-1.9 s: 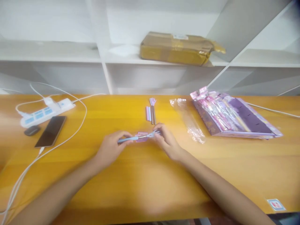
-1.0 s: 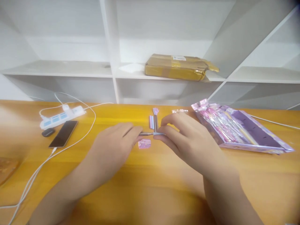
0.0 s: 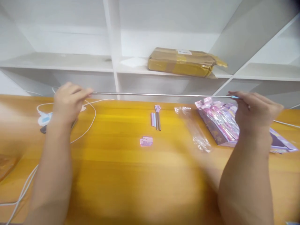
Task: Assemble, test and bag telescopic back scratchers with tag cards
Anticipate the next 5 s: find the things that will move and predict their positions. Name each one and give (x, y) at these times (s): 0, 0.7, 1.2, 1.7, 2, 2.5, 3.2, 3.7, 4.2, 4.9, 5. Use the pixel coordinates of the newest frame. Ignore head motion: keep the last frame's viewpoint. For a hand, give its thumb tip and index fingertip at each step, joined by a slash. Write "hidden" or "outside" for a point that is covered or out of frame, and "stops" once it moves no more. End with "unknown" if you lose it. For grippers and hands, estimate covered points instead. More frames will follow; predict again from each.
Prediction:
blue telescopic back scratcher: (157, 94) (161, 93) (166, 95) (159, 96) (158, 96) (160, 96) (141, 113) (141, 118) (140, 120) (148, 116) (144, 117)
left hand: (87, 92)/(96, 93) (100, 94)/(86, 99) (99, 97)/(88, 101) (95, 96)/(84, 97) (91, 99)/(82, 100) (90, 101)/(80, 103) (136, 116)/(128, 116) (132, 120)/(126, 121) (132, 122)/(126, 121) (135, 120)/(140, 116) (139, 121)/(142, 117)
right hand: (234, 95)/(226, 95) (242, 98)/(233, 94) (248, 100)/(243, 91) (248, 100)/(241, 94) (243, 99)/(239, 94) (247, 100)/(243, 93) (163, 115)/(155, 116) (162, 121)/(157, 121) (163, 122)/(157, 123) (178, 118)/(171, 117) (175, 120)/(170, 121)

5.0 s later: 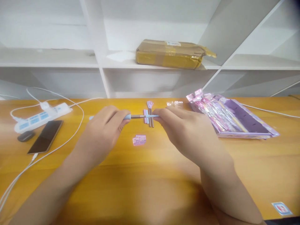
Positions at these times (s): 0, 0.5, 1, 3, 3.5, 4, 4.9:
blue telescopic back scratcher: (131, 117) (130, 100) (152, 84) (142, 87) (144, 91) (128, 103) (123, 118)
left hand: (126, 122)/(130, 116) (104, 103)/(107, 99) (65, 89)/(61, 88) unknown
right hand: (165, 117)/(160, 118) (176, 101)/(169, 100) (240, 87)/(239, 81) (267, 86)/(257, 85) unknown

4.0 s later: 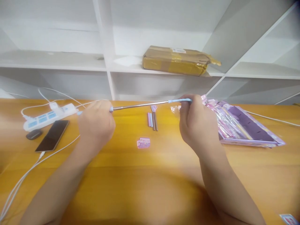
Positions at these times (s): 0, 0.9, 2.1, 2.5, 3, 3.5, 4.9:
blue telescopic back scratcher: (137, 106) (132, 121) (133, 114) (149, 93) (154, 92) (155, 93) (146, 92)
left hand: (105, 114)/(110, 117) (123, 122)/(129, 125) (119, 116)/(125, 118) (76, 96)/(85, 97) (77, 98)/(82, 95) (73, 96)/(79, 92) (71, 95)/(76, 96)
right hand: (184, 103)/(180, 101) (157, 127)/(157, 127) (165, 116)/(159, 114) (227, 96)/(215, 93) (229, 98)/(218, 90) unknown

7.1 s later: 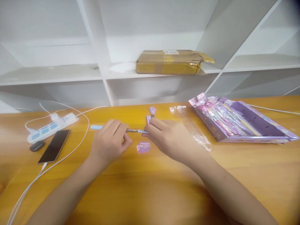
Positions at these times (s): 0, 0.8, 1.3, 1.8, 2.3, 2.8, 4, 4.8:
blue telescopic back scratcher: (127, 130) (131, 105) (151, 101) (152, 101) (134, 128) hidden (146, 160) (148, 160)
clear plastic bag: hidden hidden hidden hidden hidden (195, 122) (188, 124) (190, 127)
left hand: (121, 132)/(125, 134) (84, 111)/(84, 115) (94, 109)/(97, 107) (90, 109)/(97, 105) (128, 131)/(129, 129) unknown
right hand: (144, 133)/(152, 135) (198, 104)/(193, 105) (228, 100)/(220, 101) (230, 100)/(227, 97) (156, 129)/(151, 125) (156, 144)/(158, 149) (192, 124)/(193, 124) (192, 123)/(195, 124)

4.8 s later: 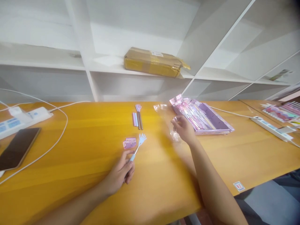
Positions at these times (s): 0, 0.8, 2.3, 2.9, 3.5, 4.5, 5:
blue telescopic back scratcher: (134, 156) (132, 157) (145, 151) (144, 150) (142, 154) (130, 151) (123, 149)
clear plastic bag: (171, 124) (125, 157) (112, 143) (109, 142) (114, 147) (105, 144) (100, 145)
left hand: (132, 160)/(135, 157) (138, 171)/(134, 171) (115, 143)/(113, 145) (115, 143)/(116, 145) (127, 152)/(126, 149) (120, 147)/(122, 150) (119, 146)/(120, 148)
right hand: (172, 120)/(174, 121) (138, 153)/(136, 158) (143, 150)/(144, 154) (143, 151)/(144, 156) (141, 154)/(140, 144) (141, 154)/(144, 136) (142, 154)/(141, 138)

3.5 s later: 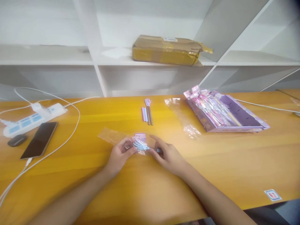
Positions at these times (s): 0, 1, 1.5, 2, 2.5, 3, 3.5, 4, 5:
blue telescopic back scratcher: (152, 149) (139, 146) (132, 143) (130, 141) (123, 145) (123, 144) (123, 143) (121, 140) (129, 142)
clear plastic bag: (123, 141) (116, 138) (111, 138) (110, 139) (115, 140) (118, 140) (119, 142) (121, 140) (126, 138)
left hand: (136, 147)/(135, 144) (128, 142)/(131, 144) (127, 141)/(129, 143) (124, 139)/(127, 140) (136, 149)/(136, 148) (139, 150)/(141, 151) (141, 152)/(142, 152) (134, 147)/(137, 149) (139, 153)/(142, 154)
right hand: (151, 150)/(149, 140) (150, 150)/(154, 131) (152, 149)/(151, 133) (155, 145)/(150, 143) (149, 153)/(146, 149) (148, 155)/(145, 152) (149, 154)/(144, 149) (154, 155)/(147, 144) (149, 169)/(146, 168)

